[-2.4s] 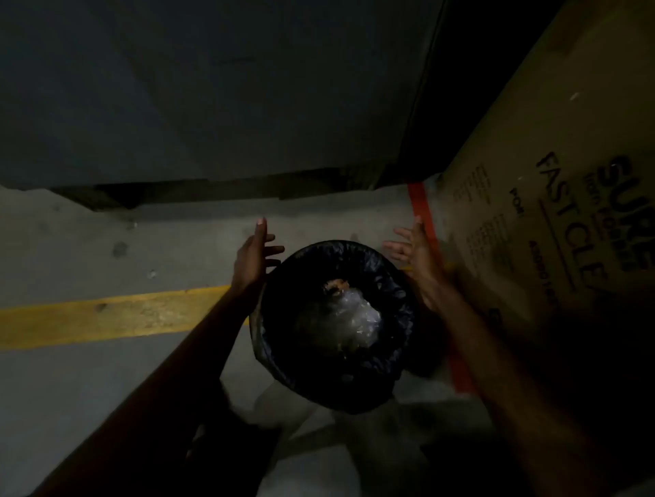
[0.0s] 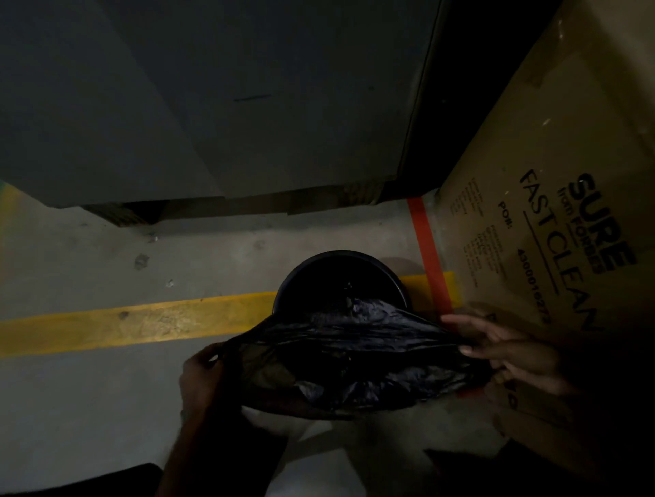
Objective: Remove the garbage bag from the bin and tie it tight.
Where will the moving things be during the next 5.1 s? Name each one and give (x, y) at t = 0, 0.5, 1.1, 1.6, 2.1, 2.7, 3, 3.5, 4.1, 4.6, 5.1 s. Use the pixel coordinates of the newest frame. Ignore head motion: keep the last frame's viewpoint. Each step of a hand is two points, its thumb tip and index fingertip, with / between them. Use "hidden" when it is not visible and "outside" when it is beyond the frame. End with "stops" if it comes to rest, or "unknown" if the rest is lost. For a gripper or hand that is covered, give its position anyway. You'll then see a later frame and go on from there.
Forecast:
filled black garbage bag: (348, 359) (343, 332) (344, 315) (343, 310) (344, 303) (341, 319) (342, 319) (342, 322) (346, 330) stops
right hand: (457, 353)/(441, 323) (470, 307)/(447, 285) (466, 282)/(464, 270) (477, 291)/(467, 283) (396, 268)/(389, 260) (389, 271)/(380, 294) (366, 273)/(355, 280) (349, 294)/(346, 287) (340, 285)/(359, 309) (352, 270)/(354, 293) (335, 284)/(341, 286)

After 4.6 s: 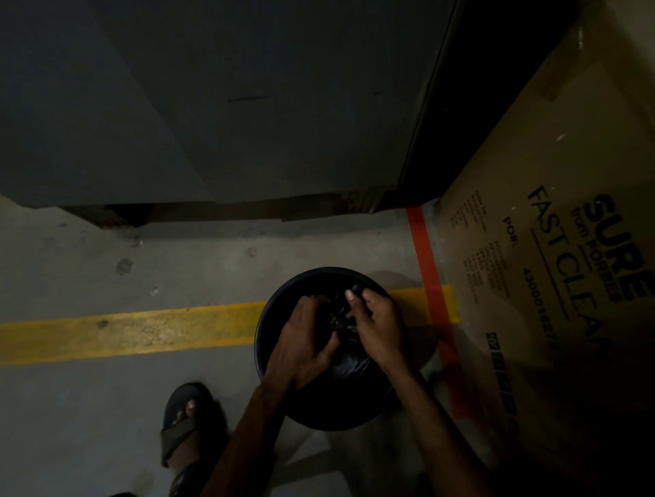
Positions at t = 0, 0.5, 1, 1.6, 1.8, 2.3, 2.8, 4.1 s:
filled black garbage bag: (343, 348) (342, 350) (332, 350) (335, 353) (336, 353) (321, 343) (323, 348) (323, 349)
left hand: (337, 330)/(330, 306) (331, 323)/(335, 316) (317, 310)/(318, 317) (311, 309)/(318, 306) (299, 305)/(317, 300) (272, 339)/(274, 325) (233, 352)/(248, 348) (291, 362)/(289, 344)
right hand: (350, 288)/(352, 312) (331, 301)/(338, 304) (324, 323)/(329, 308) (340, 312)/(329, 314) (352, 305)/(337, 304) (364, 304)/(363, 324) (378, 321)/(377, 330) (375, 374)/(362, 346)

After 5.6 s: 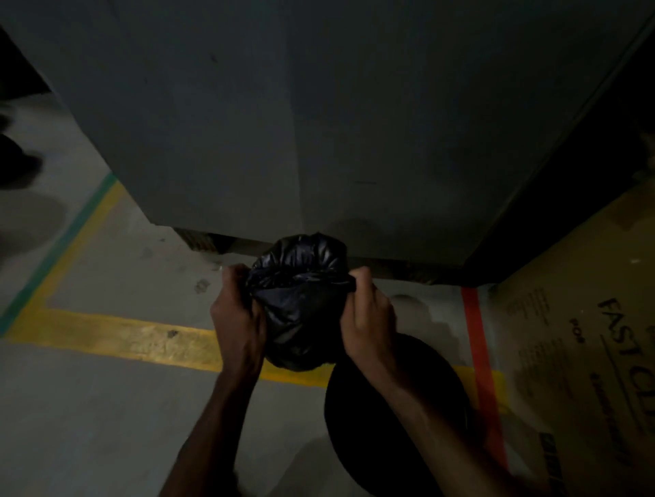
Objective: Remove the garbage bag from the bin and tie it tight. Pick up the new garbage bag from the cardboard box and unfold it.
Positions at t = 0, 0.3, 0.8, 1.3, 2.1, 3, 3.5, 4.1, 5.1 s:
filled black garbage bag: (301, 300) (275, 329) (269, 338) (291, 394) stops
left hand: (252, 298)/(250, 277) (239, 327)/(240, 325) (244, 349)/(245, 340) (275, 314)/(257, 296) outside outside unknown
right hand: (350, 288)/(346, 278) (311, 312)/(311, 306) (294, 333)/(304, 317) (342, 310)/(352, 286) outside outside unknown

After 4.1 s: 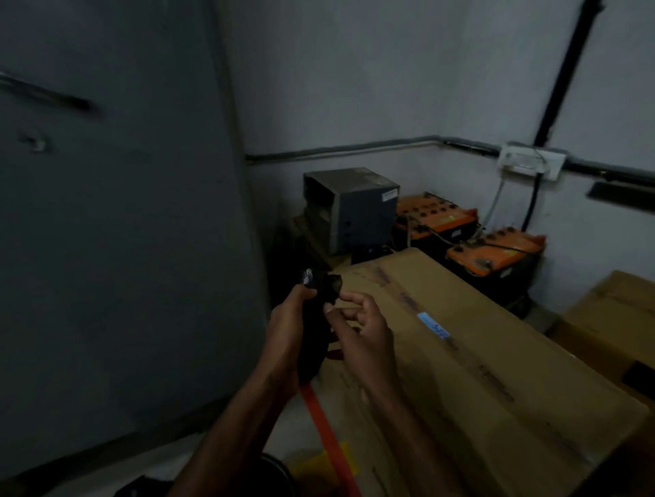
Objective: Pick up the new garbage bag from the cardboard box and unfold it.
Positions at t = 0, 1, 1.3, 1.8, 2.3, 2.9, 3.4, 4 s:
roll of black garbage bags: (311, 326) (172, 394) (161, 404) (167, 423) (150, 423) (135, 421) (126, 424) (118, 441)
empty black garbage bag: hidden (224, 375) (229, 376) (239, 393) (230, 400) (218, 400) (229, 397) (232, 420)
left hand: (317, 292)/(335, 302) (208, 362)/(214, 358) (212, 368)/(213, 363) (190, 386)/(203, 379) (209, 396)/(207, 372) (157, 379)/(179, 383) (178, 387)/(180, 386) (183, 395)/(182, 392)
right hand: (326, 303)/(334, 296) (229, 361)/(222, 363) (238, 353)/(234, 352) (267, 370)/(262, 355) (221, 397)/(227, 375) (245, 366)/(236, 366) (218, 395)/(244, 361) (236, 414)/(248, 382)

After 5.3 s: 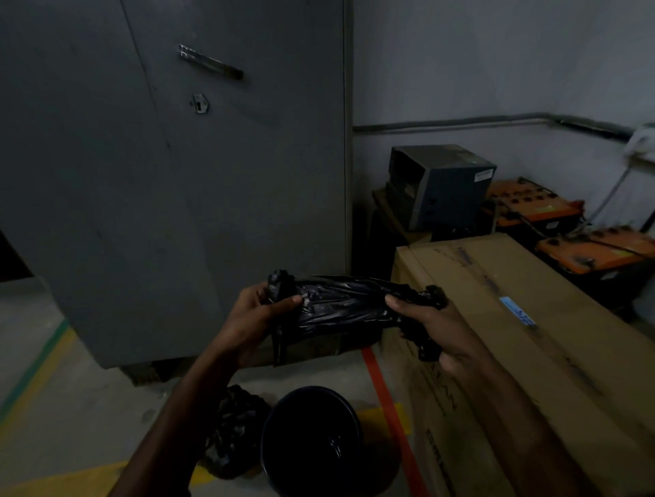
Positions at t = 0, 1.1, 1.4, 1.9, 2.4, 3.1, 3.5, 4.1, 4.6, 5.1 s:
roll of black garbage bags: (278, 318) (283, 325) (294, 326) (289, 303) (208, 330) (452, 314) (566, 352) (580, 372) (584, 376) (588, 380)
empty black garbage bag: (358, 309) (356, 319) (354, 317) (347, 330) (461, 309) (588, 317) outside outside (552, 332) (370, 272)
left hand: (298, 302)/(302, 300) (302, 316)/(303, 316) (300, 307)/(310, 309) (320, 282)/(307, 295) (222, 285)/(217, 311) (459, 285)/(455, 295) (569, 325)/(570, 333) (566, 346)/(556, 350) (526, 303)/(525, 320) (338, 242)/(344, 240)
right hand: (385, 297)/(385, 293) (375, 305)/(379, 297) (381, 296)/(371, 291) (332, 310)/(338, 296) (487, 268)/(488, 276) (647, 287)/(641, 292) outside outside (590, 296)/(586, 304) (396, 271)/(396, 273)

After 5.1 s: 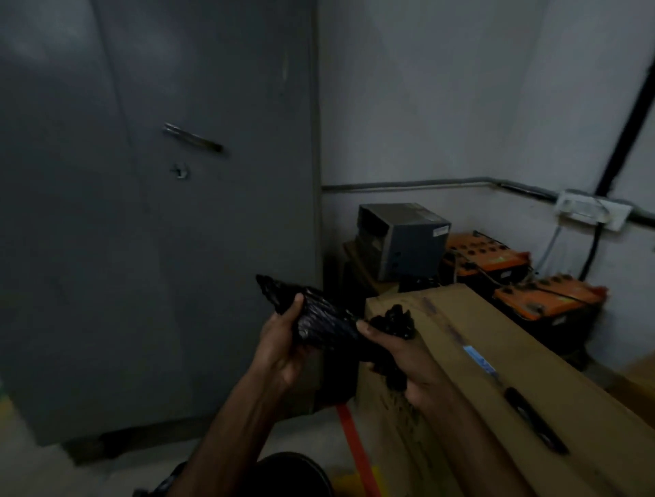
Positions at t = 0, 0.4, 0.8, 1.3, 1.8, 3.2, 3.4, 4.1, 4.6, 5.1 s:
empty black garbage bag: (336, 328) (293, 306) (284, 317) (306, 341) (351, 384) (321, 376) (341, 380) (328, 372) (325, 416) (333, 399)
left hand: (306, 299)/(312, 297) (212, 274)/(218, 273) (149, 298)/(150, 295) (197, 315)/(186, 319) (368, 331)/(354, 337) (267, 331)/(272, 319) (291, 375)/(283, 364) (219, 354)/(223, 324) (338, 354)/(335, 382) (256, 408)/(238, 437)
right hand: (358, 327)/(360, 328) (370, 308)/(373, 304) (399, 316)/(401, 301) (411, 293)/(413, 275) (347, 317)/(361, 302) (382, 347)/(367, 314) (400, 338)/(390, 330) (391, 332)/(386, 333) (335, 367)/(334, 365) (398, 337)/(388, 337)

